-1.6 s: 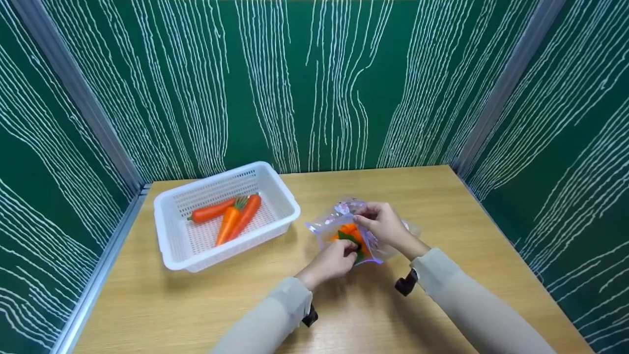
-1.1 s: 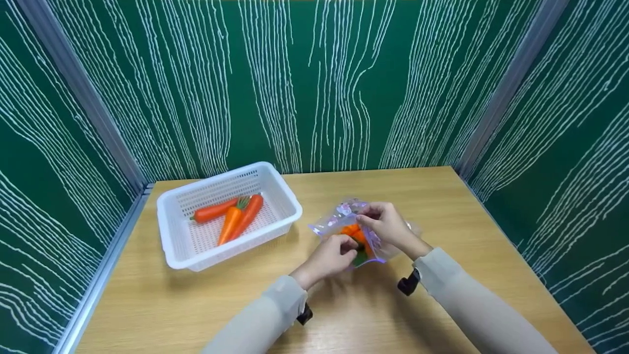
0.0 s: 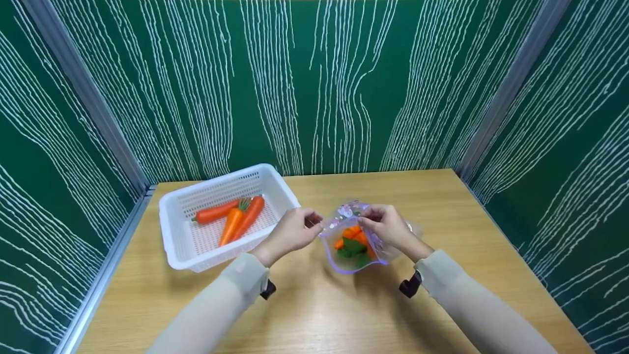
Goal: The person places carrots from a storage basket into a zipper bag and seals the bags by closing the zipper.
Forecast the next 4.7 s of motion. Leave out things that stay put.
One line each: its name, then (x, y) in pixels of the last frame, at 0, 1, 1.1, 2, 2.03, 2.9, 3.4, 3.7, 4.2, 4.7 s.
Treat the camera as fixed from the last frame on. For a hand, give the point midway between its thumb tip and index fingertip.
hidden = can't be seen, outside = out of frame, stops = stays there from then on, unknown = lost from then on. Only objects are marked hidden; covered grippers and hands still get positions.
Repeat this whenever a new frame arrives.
orange carrot with green leaves: (233, 221) (233, 221) (233, 221) (233, 221) (233, 221) (233, 221) (232, 219) (233, 220) (230, 217) (230, 209)
left hand: (336, 222) (290, 209) (285, 208) (254, 211) (254, 211) (242, 224) (239, 233) (234, 235) (230, 231) (230, 223)

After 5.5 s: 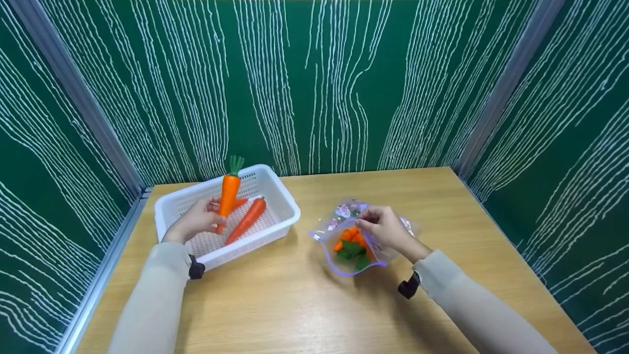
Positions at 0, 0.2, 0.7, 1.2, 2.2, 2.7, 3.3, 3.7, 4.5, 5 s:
orange carrot with green leaves: (229, 193) (232, 192) (241, 187) (262, 194) (289, 230) (301, 245) (308, 253) (314, 259) (332, 254) (337, 249)
left hand: (240, 209) (242, 208) (254, 194) (273, 197) (301, 235) (313, 252) (319, 262) (324, 269) (342, 266) (349, 259)

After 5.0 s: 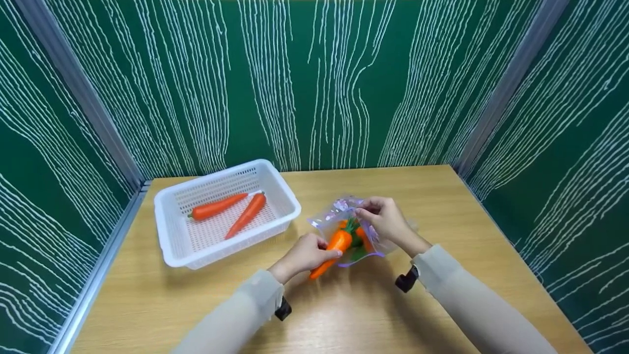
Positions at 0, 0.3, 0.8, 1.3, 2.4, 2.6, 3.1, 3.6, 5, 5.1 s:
orange carrot with green leaves: (338, 245) (337, 243) (339, 237) (343, 231) (347, 230) stops
left hand: (349, 255) (349, 252) (347, 243) (351, 237) (362, 228) (364, 229) (365, 231) (359, 234) (336, 218) (333, 217)

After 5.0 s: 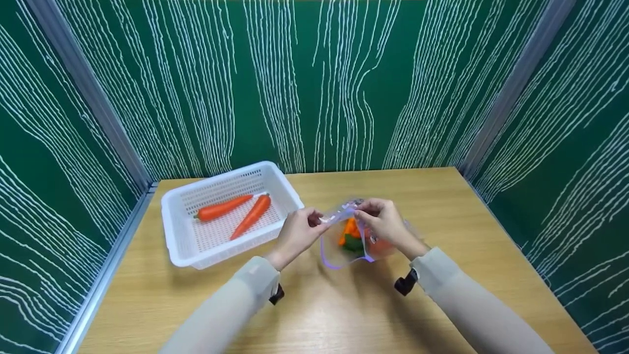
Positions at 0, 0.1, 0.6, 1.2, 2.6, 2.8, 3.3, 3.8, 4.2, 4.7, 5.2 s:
left hand: (340, 219) (337, 218) (325, 210) (306, 202) (275, 199) (269, 202) (262, 212) (259, 220) (254, 226) (253, 229) (250, 230)

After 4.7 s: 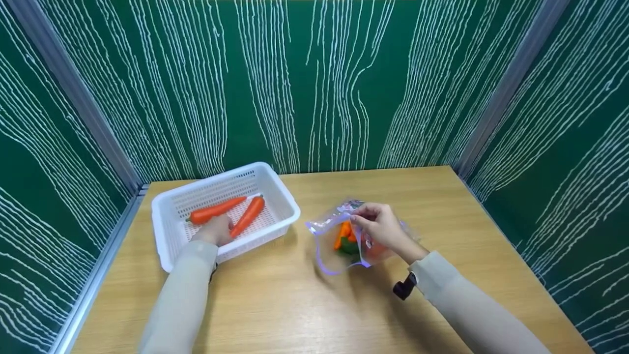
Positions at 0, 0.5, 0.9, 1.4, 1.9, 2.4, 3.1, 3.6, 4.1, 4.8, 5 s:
red-orange carrot with short stem: (248, 216) (250, 222) (250, 226) (252, 224) (253, 217) (250, 214) (254, 207) (261, 209) (266, 214) (291, 227) (296, 235)
left hand: (248, 232) (245, 233) (245, 233) (254, 229) (253, 223) (250, 219) (252, 214) (257, 217) (263, 221) (286, 234) (291, 240)

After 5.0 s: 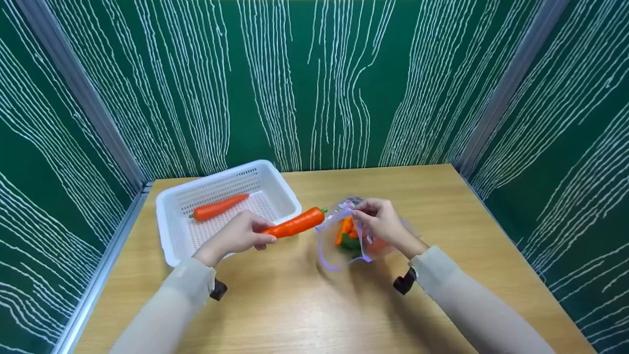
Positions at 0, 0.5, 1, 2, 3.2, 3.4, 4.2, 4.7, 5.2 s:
red-orange carrot with short stem: (296, 225) (308, 242) (316, 245) (336, 233) (346, 230) stops
left hand: (293, 235) (304, 252) (316, 255) (340, 244) (352, 234) (352, 233) (363, 228) (364, 227) (358, 237)

